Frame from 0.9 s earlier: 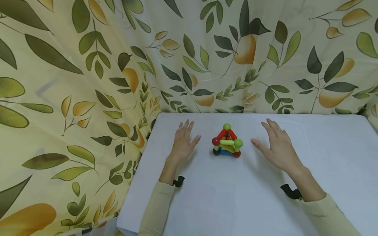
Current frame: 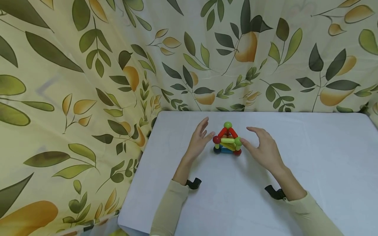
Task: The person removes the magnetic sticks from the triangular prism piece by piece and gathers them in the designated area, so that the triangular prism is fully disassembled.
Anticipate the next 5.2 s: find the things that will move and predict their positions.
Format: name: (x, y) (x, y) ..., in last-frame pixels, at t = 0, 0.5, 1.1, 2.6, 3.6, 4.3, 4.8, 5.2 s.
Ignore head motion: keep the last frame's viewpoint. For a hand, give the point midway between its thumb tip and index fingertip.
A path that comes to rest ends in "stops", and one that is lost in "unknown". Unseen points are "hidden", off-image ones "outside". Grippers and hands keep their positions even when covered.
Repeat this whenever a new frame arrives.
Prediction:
green magnetic ball: (238, 141) (238, 141) (239, 141) (239, 140) (245, 137) (240, 140) stops
left hand: (218, 125) (227, 128) (229, 129) (229, 128) (229, 128) (237, 137) (241, 139) (240, 141)
right hand: (250, 134) (245, 140) (243, 140) (244, 138) (249, 136) (246, 139) stops

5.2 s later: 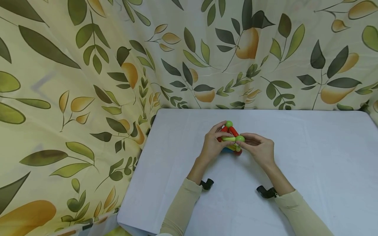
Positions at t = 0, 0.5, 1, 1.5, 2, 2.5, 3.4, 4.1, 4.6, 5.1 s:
green magnetic ball: (240, 140) (242, 139) (251, 137) (269, 132) (275, 132) stops
left hand: (240, 140) (239, 140) (238, 141) (237, 141) (237, 139) (238, 140) (238, 138) (237, 139) (231, 138) (230, 140)
right hand: (246, 139) (248, 138) (256, 136) (272, 130) (280, 129) (280, 129) (282, 125) (276, 124) (259, 125) (243, 136)

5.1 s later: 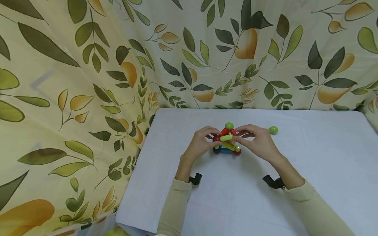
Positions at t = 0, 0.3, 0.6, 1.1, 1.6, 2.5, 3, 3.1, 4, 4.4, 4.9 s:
short lime magnetic stick: (226, 138) (227, 138) (227, 138) (230, 135) (256, 131) (289, 132) (297, 134) (297, 135) (294, 138) stops
left hand: (228, 139) (228, 139) (228, 139) (225, 135) (224, 136) (223, 133) (223, 133) (223, 133) (223, 133) (224, 132) (226, 127)
right hand: (241, 135) (237, 138) (235, 138) (240, 135) (265, 132) (297, 132) (307, 134) (307, 135) (303, 138) (298, 130) (272, 132)

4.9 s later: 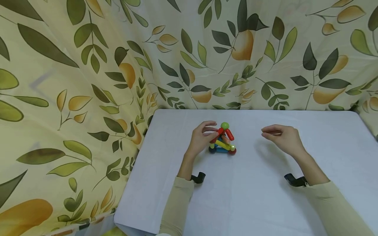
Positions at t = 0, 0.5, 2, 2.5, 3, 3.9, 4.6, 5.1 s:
short red magnetic stick: (230, 134) (230, 134) (230, 134) (234, 135) (255, 135) (292, 138) (295, 141) (292, 143)
right hand: (269, 132) (246, 135) (236, 133) (241, 135) (261, 135) (298, 140) stops

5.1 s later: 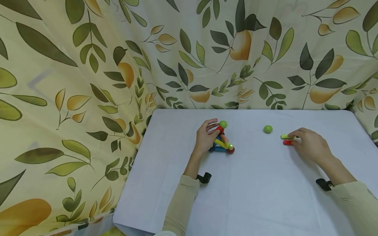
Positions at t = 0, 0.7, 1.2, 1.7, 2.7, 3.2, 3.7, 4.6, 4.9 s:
short lime magnetic stick: (231, 147) (231, 147) (231, 147) (231, 147) (233, 144) (235, 144) (236, 143) (251, 137) (260, 137)
right hand: (297, 140) (274, 137) (255, 142) (240, 147) (239, 146) (241, 144) (243, 144) (256, 136) (265, 135)

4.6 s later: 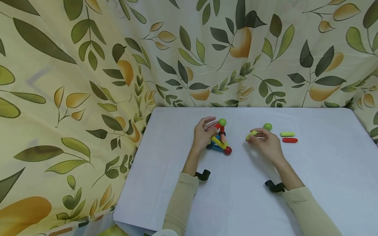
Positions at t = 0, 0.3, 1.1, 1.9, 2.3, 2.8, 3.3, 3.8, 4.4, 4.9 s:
short lime magnetic stick: (251, 135) (260, 134) (286, 141) (295, 144) (291, 142) stops
right hand: (256, 134) (265, 133) (292, 141) (300, 145) (300, 143) (294, 141) (264, 135) (237, 138) (229, 139) (229, 140)

